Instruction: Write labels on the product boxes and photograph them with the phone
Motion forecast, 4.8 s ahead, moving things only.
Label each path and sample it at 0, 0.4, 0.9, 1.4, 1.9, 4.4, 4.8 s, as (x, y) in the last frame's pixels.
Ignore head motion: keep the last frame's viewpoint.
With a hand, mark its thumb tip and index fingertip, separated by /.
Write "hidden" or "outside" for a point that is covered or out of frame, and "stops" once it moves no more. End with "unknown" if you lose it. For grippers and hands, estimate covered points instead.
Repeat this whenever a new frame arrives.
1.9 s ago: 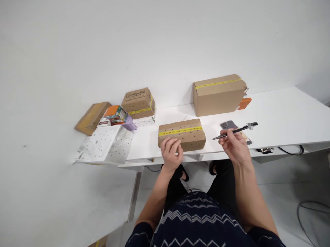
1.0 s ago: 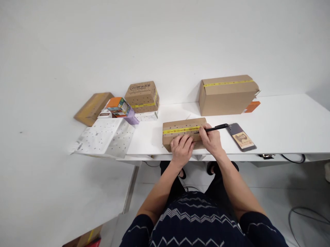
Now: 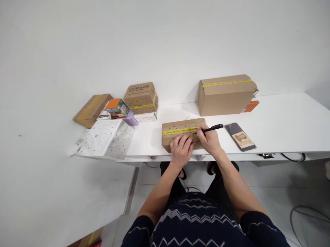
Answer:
black pen: (208, 130) (237, 126) (212, 134) stops
smartphone: (240, 137) (240, 137) (240, 137) (237, 133) (238, 138) (200, 153) (239, 144)
right hand: (198, 129)/(198, 133) (224, 123)/(220, 128) (211, 137)/(214, 138) (231, 138)/(242, 131) (236, 138)/(239, 134) (207, 143)/(188, 143) (249, 141)/(231, 134)

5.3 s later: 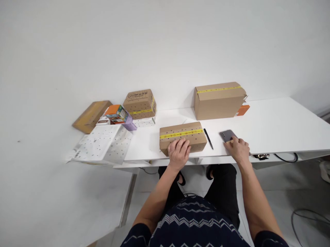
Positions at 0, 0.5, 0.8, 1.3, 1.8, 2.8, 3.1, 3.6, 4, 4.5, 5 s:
oblong dotted cardboard box with yellow tape: (183, 138) (182, 136) (176, 127) (183, 107) stops
printed cardboard box with shipping label: (140, 104) (140, 104) (140, 104) (140, 104) (138, 102) (170, 132) (178, 135) (179, 132) (186, 137) stops
left hand: (189, 147)/(189, 141) (183, 148)/(177, 137) (175, 136)/(169, 126) (179, 113)/(176, 103) (163, 104)/(154, 96) (175, 136)/(164, 127) (182, 146)/(170, 134) (166, 140)/(167, 136) (175, 154)/(173, 146) (170, 138)/(170, 131) (174, 139)/(175, 133)
right hand: (226, 143)/(232, 137) (209, 146)/(211, 139) (193, 141)/(194, 135) (193, 143)/(191, 144) (193, 144)/(191, 144) (196, 142)/(194, 143) (198, 141)/(195, 143) (194, 141)/(194, 132) (200, 152)/(200, 142) (201, 138)/(200, 128) (197, 138)/(195, 132)

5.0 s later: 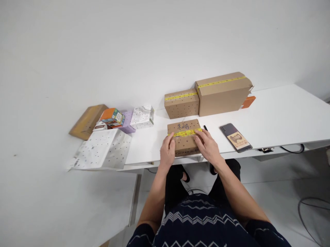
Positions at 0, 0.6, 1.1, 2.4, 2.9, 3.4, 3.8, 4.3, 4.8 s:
black pen: (206, 128) (206, 128) (206, 128) (217, 129) (224, 127) (202, 127) (200, 127) (199, 127) (228, 126)
left hand: (172, 141)/(173, 134) (175, 152)/(161, 141) (180, 151)/(174, 141) (193, 146)/(187, 135) stops
right hand: (196, 138)/(194, 131) (200, 149)/(201, 146) (201, 151)/(206, 141) (214, 132)/(215, 135) (206, 124)/(202, 126) (192, 128)/(192, 132) (191, 128)/(190, 132) (191, 129)/(190, 132) (213, 123)/(210, 127)

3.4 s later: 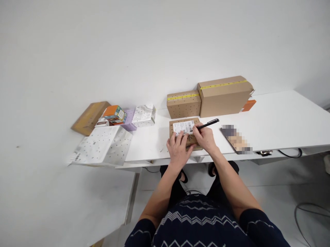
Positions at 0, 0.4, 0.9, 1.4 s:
black pen: (205, 126) (202, 126) (201, 126) (230, 126)
right hand: (194, 127)/(193, 131) (193, 128)/(192, 131) (192, 128)/(191, 131) (214, 124)/(211, 128)

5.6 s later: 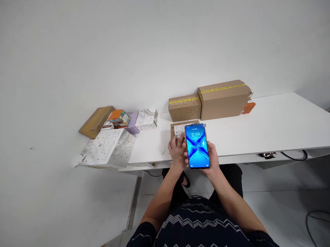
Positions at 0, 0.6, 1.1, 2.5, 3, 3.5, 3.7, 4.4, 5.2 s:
smartphone: (197, 146) (230, 136) (234, 140) stops
printed cardboard box with shipping label: (183, 133) (187, 135) (188, 136) (185, 86) stops
white dotted avocado Super Meal box: (147, 119) (147, 119) (147, 119) (147, 119) (147, 118) (155, 124) (158, 133) (170, 139) (185, 141)
left hand: (189, 145)/(187, 135) (195, 146)/(189, 136) (188, 148)/(175, 135) (168, 123)/(165, 118) (153, 125)/(144, 120) (160, 133)/(154, 128) (161, 144)/(156, 138) (172, 154)/(168, 146) (174, 149)/(167, 141)
right hand: (205, 141)/(188, 140) (229, 140)/(235, 132) (216, 143)/(217, 138) (196, 110)/(200, 98) (185, 147)/(183, 146) (187, 146)/(184, 145) (188, 119)/(185, 116) (187, 136)/(186, 133) (191, 154)/(188, 146)

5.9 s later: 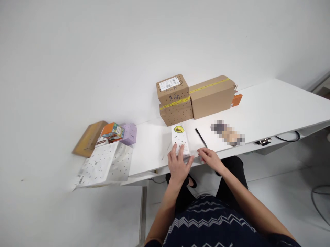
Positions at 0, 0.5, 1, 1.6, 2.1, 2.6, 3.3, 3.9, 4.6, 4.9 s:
black pen: (201, 138) (201, 138) (201, 138) (201, 138) (201, 138) (201, 138) (200, 136) (223, 129) (204, 130) (201, 132)
white dotted avocado Super Meal box: (180, 140) (182, 140) (181, 149) (181, 148) (180, 146) (184, 145) (184, 144) (191, 143) (194, 145) (193, 145)
left hand: (191, 157)/(183, 146) (174, 150)/(174, 141) (171, 154)/(170, 148) (171, 159)/(170, 154) (181, 160)/(179, 152) (181, 159)/(177, 149) (175, 151)/(168, 146) (187, 152)/(177, 145) (195, 143)/(197, 140) (194, 143)/(196, 141)
right hand: (198, 151)/(197, 153) (186, 145)/(183, 141) (201, 151)/(198, 150) (194, 156)/(193, 149) (196, 154)/(194, 139) (196, 153)/(194, 142) (202, 140)/(205, 139) (211, 130)/(214, 131) (196, 130)/(194, 131) (194, 130)/(194, 134)

